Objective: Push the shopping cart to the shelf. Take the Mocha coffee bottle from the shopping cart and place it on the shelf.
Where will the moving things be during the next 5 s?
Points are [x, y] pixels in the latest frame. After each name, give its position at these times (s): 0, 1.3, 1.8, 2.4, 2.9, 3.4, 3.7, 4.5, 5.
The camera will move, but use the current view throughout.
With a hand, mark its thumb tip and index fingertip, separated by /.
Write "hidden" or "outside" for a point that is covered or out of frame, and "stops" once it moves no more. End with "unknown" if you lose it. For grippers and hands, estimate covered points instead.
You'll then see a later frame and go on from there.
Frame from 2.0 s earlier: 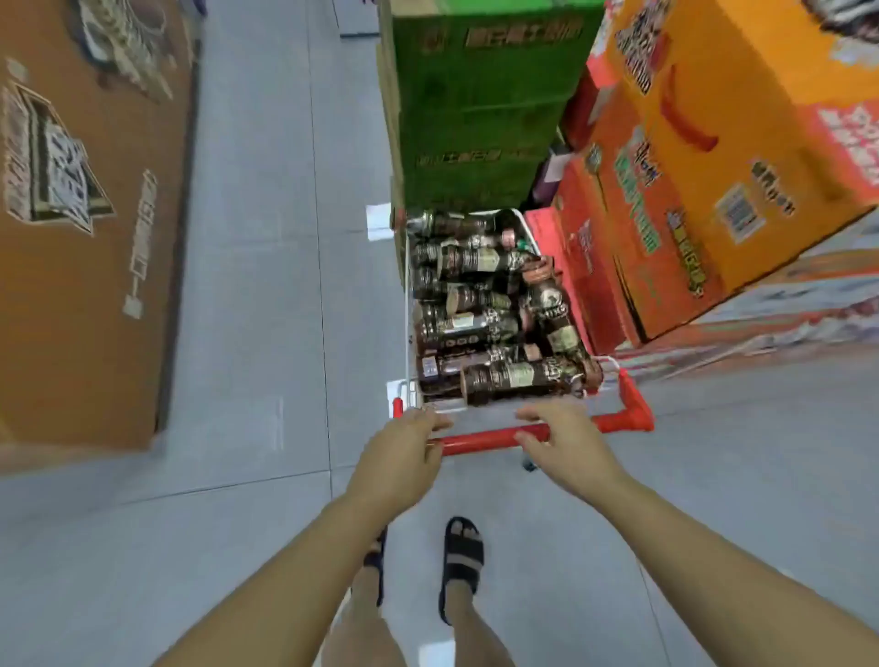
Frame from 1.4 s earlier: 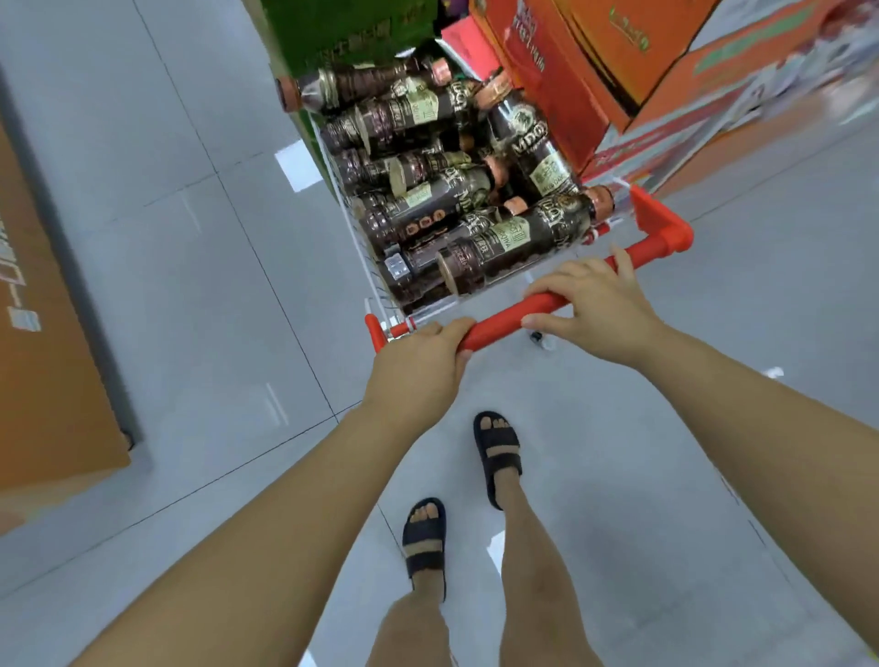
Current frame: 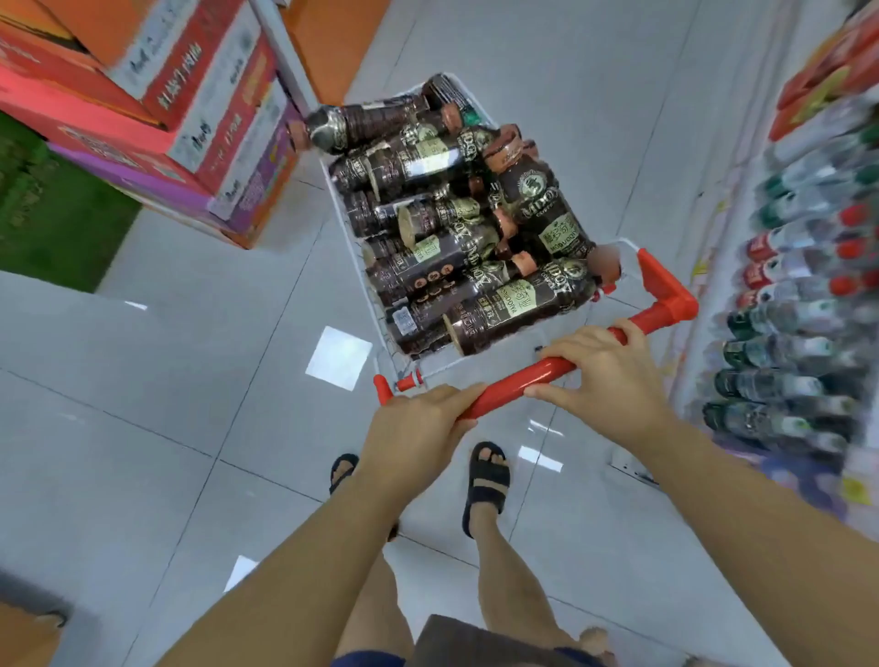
shopping cart with red handle: [481, 261] [708, 50] outside outside outside outside stops
dark Mocha coffee bottle: [526, 300] [526, 300] [526, 300] [526, 300] [526, 300] [526, 300] outside outside hidden
dark Mocha coffee bottle: [538, 206] [538, 206] [538, 206] [538, 206] [538, 206] [538, 206] outside outside hidden
left hand: [478, 413]/[491, 374] [622, 68]/[628, 53] outside outside outside outside outside outside unknown
right hand: [522, 390]/[537, 359] [740, 125]/[755, 119] outside outside outside outside outside outside unknown

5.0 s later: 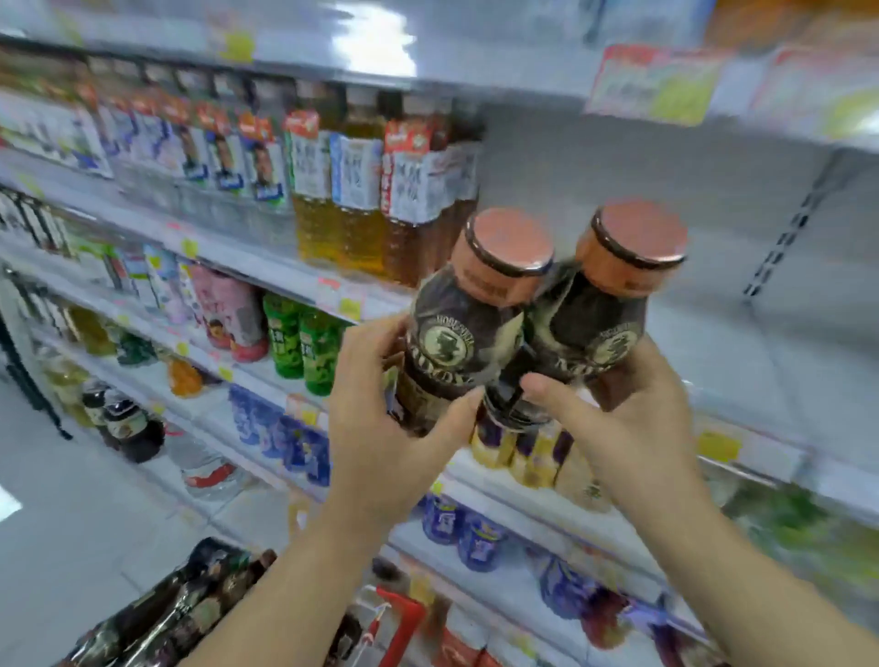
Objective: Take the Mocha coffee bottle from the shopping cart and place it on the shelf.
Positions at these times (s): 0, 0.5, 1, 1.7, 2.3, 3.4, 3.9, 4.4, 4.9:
dark Mocha coffee bottle: [460, 330] outside [801, 266] [777, 270] outside outside outside stops
dark Mocha coffee bottle: [591, 316] outside outside [860, 269] hidden outside stops
dark Mocha coffee bottle: hidden hidden hidden hidden hidden hidden hidden [289, 578] [309, 585]
left hand: [472, 378]/[422, 316] [783, 330]/[823, 234] [803, 282]/[764, 241] [747, 336]/[735, 287] outside [833, 381]/[828, 372] [611, 375]/[628, 363] [206, 635]/[217, 612] outside/[225, 662]
right hand: [515, 389]/[555, 333] outside outside [815, 281]/[852, 274] outside outside [635, 425]/[617, 398] [302, 590]/[300, 573] [286, 591]/[307, 549]

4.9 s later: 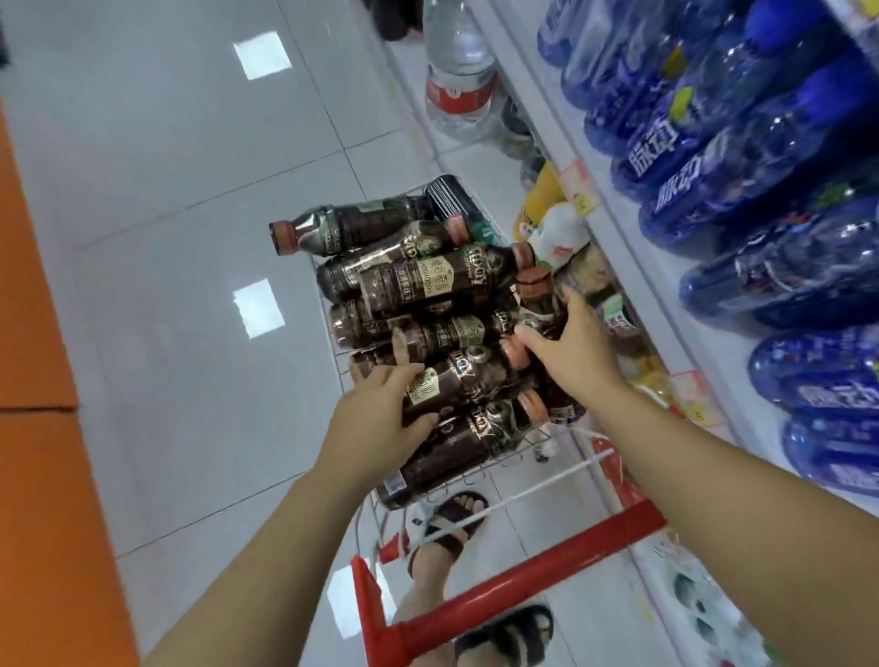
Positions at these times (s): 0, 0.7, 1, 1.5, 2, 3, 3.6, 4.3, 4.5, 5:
dark Mocha coffee bottle: [453, 381] [559, 382] hidden hidden hidden hidden hidden hidden hidden hidden
dark Mocha coffee bottle: [545, 334] [794, 384] hidden hidden hidden hidden hidden hidden hidden hidden
left hand: [439, 408]/[425, 358] [548, 456]/[521, 363] unknown
right hand: [517, 324]/[558, 285] [776, 383]/[837, 312] unknown

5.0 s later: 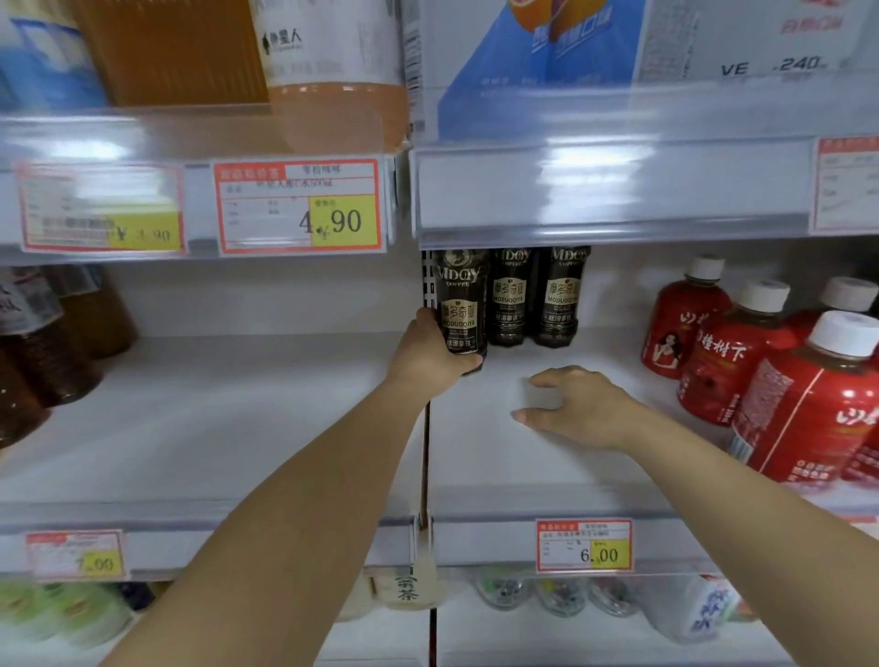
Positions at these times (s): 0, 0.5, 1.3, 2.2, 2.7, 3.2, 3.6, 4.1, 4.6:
dark Mocha coffee bottle: hidden hidden outside outside outside hidden hidden [343, 469] [390, 357]
dark Mocha coffee bottle: outside outside outside outside outside outside outside [541, 389] [535, 325]
left hand: [490, 359]/[447, 324] [2, 643]/[28, 591] outside outside outside outside outside [398, 458]/[343, 411] [423, 394]/[373, 349]
right hand: [509, 408]/[527, 371] outside outside outside outside outside outside [506, 443]/[559, 332] [516, 323]/[568, 260]

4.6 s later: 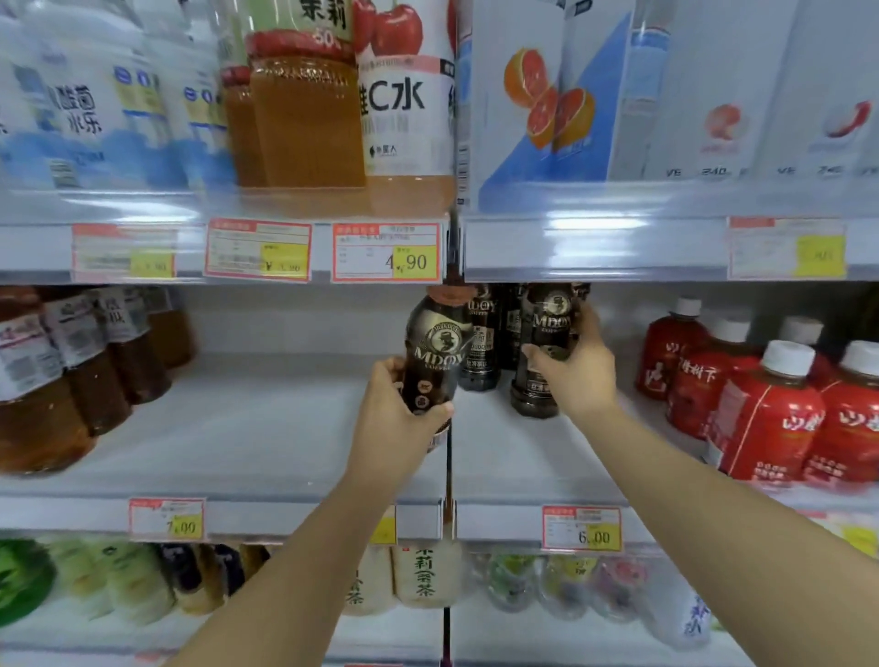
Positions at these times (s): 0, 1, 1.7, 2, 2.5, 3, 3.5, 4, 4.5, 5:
dark Mocha coffee bottle: [437, 358] [460, 365] [603, 350] [582, 347] [578, 337] hidden hidden hidden hidden hidden
dark Mocha coffee bottle: [543, 347] [524, 334] stops
left hand: [452, 397]/[413, 359] [494, 429]/[454, 386] [494, 393]/[485, 353] [519, 404]/[510, 351] [509, 403]/[500, 364] outside/[90, 631] outside outside outside outside
right hand: [527, 345]/[571, 295] [516, 380]/[523, 351] [578, 371]/[614, 351] [562, 360]/[597, 329] [566, 371]/[592, 328] [108, 645]/[98, 635] outside outside outside outside

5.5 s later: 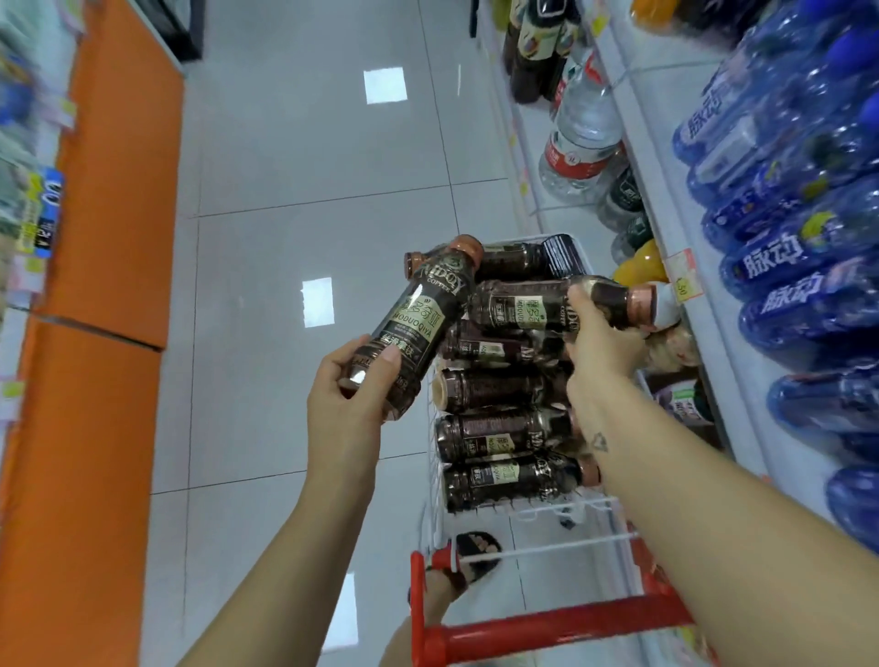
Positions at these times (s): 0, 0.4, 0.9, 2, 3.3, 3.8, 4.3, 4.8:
dark Mocha coffee bottle: [416, 323] [863, 352] hidden hidden hidden hidden hidden hidden
dark Mocha coffee bottle: [563, 305] outside hidden hidden hidden hidden hidden hidden
left hand: [396, 348]/[378, 337] [814, 434]/[714, 356] unknown
right hand: [568, 284]/[591, 305] outside unknown

